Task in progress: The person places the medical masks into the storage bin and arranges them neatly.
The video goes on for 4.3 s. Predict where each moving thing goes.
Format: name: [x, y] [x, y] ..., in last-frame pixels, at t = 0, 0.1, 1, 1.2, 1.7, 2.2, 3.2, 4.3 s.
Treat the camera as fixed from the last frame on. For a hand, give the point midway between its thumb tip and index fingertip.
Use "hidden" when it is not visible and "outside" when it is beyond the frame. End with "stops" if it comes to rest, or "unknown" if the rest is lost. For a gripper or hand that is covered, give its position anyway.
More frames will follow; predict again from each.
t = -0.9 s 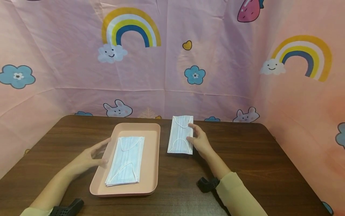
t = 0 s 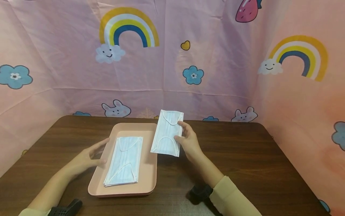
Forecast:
light blue medical mask: [168, 133] [163, 135] [134, 148] [130, 150] [125, 156] [124, 159] stops
right hand: [170, 130] [167, 130] [137, 141] [133, 144] [127, 147] [126, 152] [127, 154] [137, 148]

